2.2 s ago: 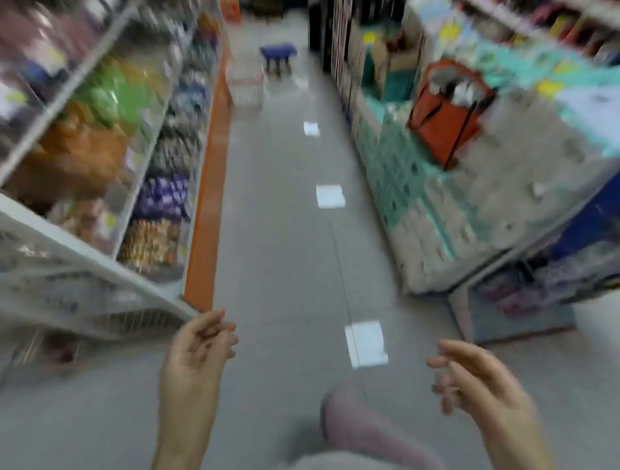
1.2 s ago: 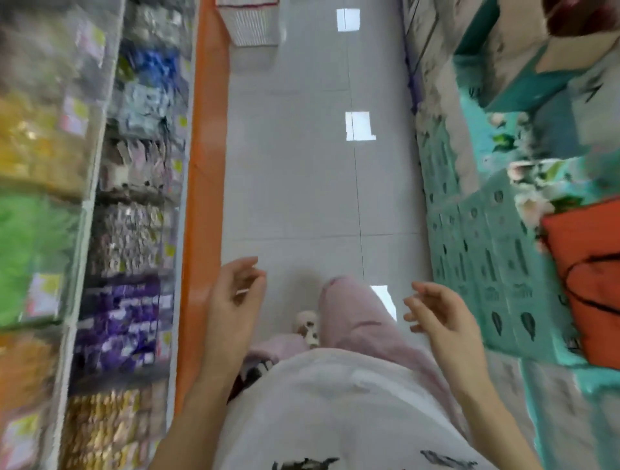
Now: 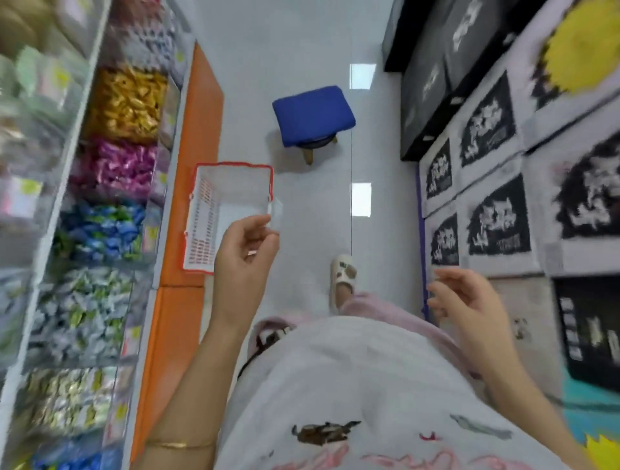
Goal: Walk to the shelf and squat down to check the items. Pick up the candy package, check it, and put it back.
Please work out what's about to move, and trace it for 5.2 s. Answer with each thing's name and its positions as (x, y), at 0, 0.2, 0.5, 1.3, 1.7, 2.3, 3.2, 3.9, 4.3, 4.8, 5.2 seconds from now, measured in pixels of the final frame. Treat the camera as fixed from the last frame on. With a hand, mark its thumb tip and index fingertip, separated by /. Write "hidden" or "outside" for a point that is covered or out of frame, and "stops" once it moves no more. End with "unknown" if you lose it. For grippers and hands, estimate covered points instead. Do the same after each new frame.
silver cartoon candy package: hidden hidden hidden (165, 63) (165, 63) (165, 63) (152, 35) (156, 41) stops
left hand: (273, 235)/(271, 216) (246, 145)/(241, 124) outside outside (152, 53)/(142, 46) (164, 54)/(155, 49) (158, 45)/(152, 45) (159, 57)/(153, 47) (148, 62)/(153, 60) (155, 53)/(146, 48) (158, 52)/(149, 43)
right hand: (432, 283)/(432, 271) (391, 87)/(386, 78) outside outside (157, 35)/(153, 39) (156, 53)/(149, 54) (139, 16)/(147, 22) (150, 29)/(154, 29) (158, 37)/(157, 33) (157, 34)/(155, 33) (157, 39)/(152, 35)

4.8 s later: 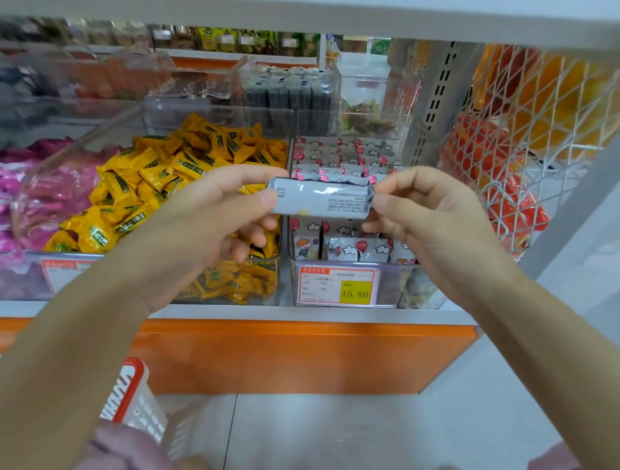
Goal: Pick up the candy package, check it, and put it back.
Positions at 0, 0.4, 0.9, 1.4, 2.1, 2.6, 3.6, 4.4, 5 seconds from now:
silver cartoon candy package: (320, 199) (322, 205) (327, 223) (324, 220) (321, 225) (314, 208) (317, 238) (308, 247) (308, 247)
silver cartoon candy package: hidden hidden hidden hidden hidden hidden hidden (319, 198) (343, 167)
left hand: (278, 198)/(293, 173) (291, 208)/(303, 172) (303, 208)/(304, 212) (294, 194)/(301, 202) (288, 192)/(288, 218) (260, 178)/(275, 204) (290, 192)/(304, 165) (283, 188)/(300, 160) (283, 158)/(305, 173)
right hand: (374, 201)/(373, 194) (353, 203)/(352, 185) (355, 193)/(355, 198) (358, 194)/(362, 221) (364, 189)/(357, 201) (371, 180)/(355, 192) (309, 211)/(316, 221) (318, 165)/(327, 174) (390, 177)/(387, 165)

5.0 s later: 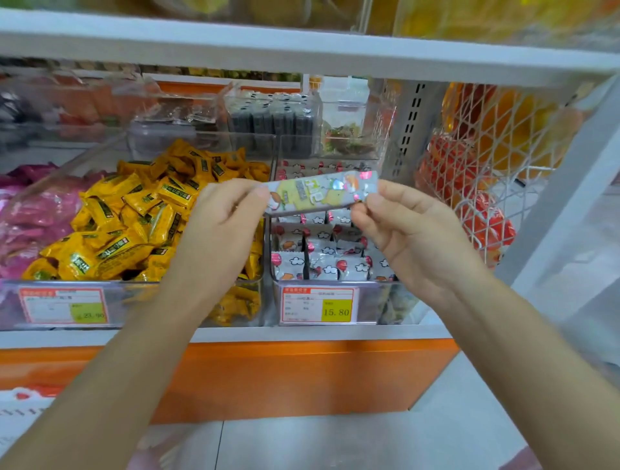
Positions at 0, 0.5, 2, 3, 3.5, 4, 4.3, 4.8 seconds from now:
silver cartoon candy package: (320, 192) (309, 204) (313, 235) (313, 245) (311, 230) (332, 201) (308, 222) (287, 245)
left hand: (262, 184)/(284, 198) (242, 190)/(270, 213) (295, 221)/(288, 222) (282, 213)/(285, 250) (274, 214)/(290, 232) (289, 224)/(276, 178) (272, 222)/(276, 178) (268, 222)/(279, 180)
right hand: (363, 200)/(360, 190) (362, 216)/(360, 202) (342, 209)/(347, 223) (348, 213)/(344, 226) (346, 204)/(342, 221) (363, 182)/(357, 173) (304, 211)/(310, 187) (297, 218)/(280, 228)

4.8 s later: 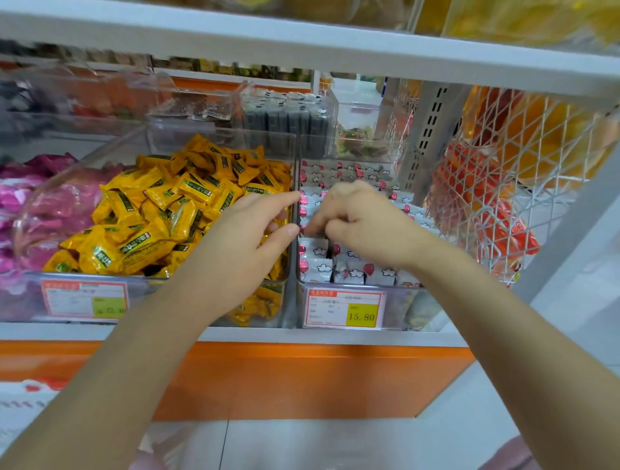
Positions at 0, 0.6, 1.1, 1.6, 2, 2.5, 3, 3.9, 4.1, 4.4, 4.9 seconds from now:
silver cartoon candy package: (312, 234) (337, 195) (357, 203) (332, 207) (337, 207) (338, 212) (339, 218) (330, 204) (366, 187) (344, 201) (314, 233)
left hand: (296, 222)/(308, 180) (291, 211)/(298, 172) (297, 195)/(316, 197) (271, 203)/(277, 203) (284, 222)/(291, 198) (298, 229)/(308, 194) (304, 216)/(310, 182) (287, 176)/(296, 206) (306, 208)/(310, 182) (306, 223)/(305, 179) (291, 213)/(303, 181)
right hand: (322, 219)/(304, 229) (357, 160)/(356, 165) (405, 194)/(401, 200) (379, 225)/(386, 207) (386, 223)/(391, 204) (383, 198)/(391, 213) (368, 211)/(367, 195) (355, 216)/(355, 173) (386, 182)/(388, 167) (344, 192)/(358, 178) (318, 221)/(313, 234)

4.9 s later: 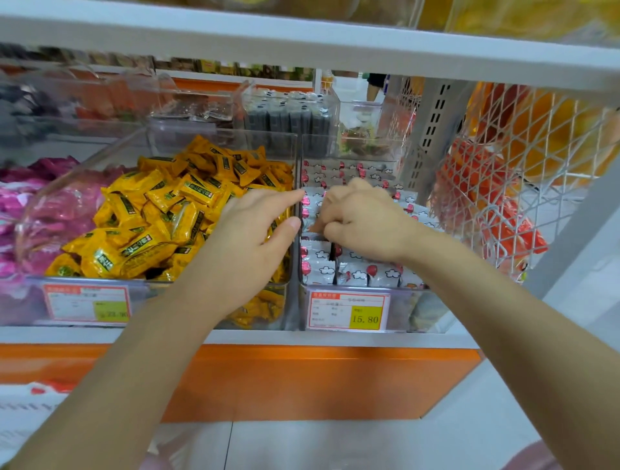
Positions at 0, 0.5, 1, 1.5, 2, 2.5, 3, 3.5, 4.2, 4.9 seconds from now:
silver cartoon candy package: hidden (316, 209) (356, 205) (353, 208) (359, 204) (363, 203) (367, 201) (363, 196) (351, 195) (347, 213)
left hand: (293, 214)/(305, 181) (296, 214)/(307, 178) (297, 203)/(301, 181) (286, 197)/(308, 197) (287, 200)/(305, 192) (296, 210)/(299, 202) (301, 210)/(302, 195) (292, 206)/(307, 187) (283, 201)/(292, 181) (317, 223)/(329, 162)
right hand: (321, 222)/(316, 235) (303, 190)/(308, 195) (398, 181)/(397, 193) (394, 216)/(385, 200) (394, 219)/(405, 205) (406, 209)/(409, 204) (409, 206)/(409, 203) (404, 209)/(408, 208) (399, 209)/(405, 200) (381, 208)/(381, 196)

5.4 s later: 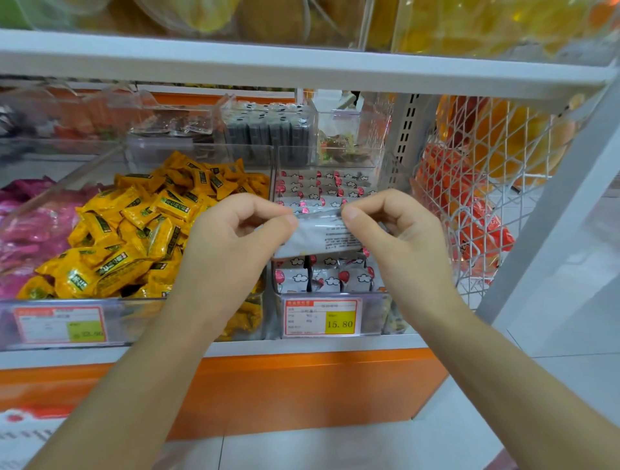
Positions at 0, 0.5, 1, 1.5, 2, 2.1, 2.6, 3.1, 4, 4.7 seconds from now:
silver cartoon candy package: (318, 234) (305, 213) (309, 197) (288, 229) stops
silver cartoon candy package: hidden hidden hidden hidden (292, 213) (294, 203) (324, 194) (305, 204) (305, 203) (306, 199)
left hand: (291, 214)/(296, 213) (259, 186)/(279, 212) (271, 220)/(273, 187) (270, 221)/(272, 185) (270, 220)/(273, 183) (269, 220)/(272, 182) (267, 211)/(262, 182) (244, 189)/(260, 197) (257, 227)/(277, 206) (265, 204)/(272, 188)
right hand: (343, 211)/(343, 219) (332, 219)/(333, 180) (301, 188)/(312, 175) (290, 216)/(293, 228) (284, 206)/(286, 209) (283, 188)/(285, 191) (373, 168)/(366, 179) (350, 221)/(342, 205) (356, 219)/(356, 192) (350, 211)/(353, 196)

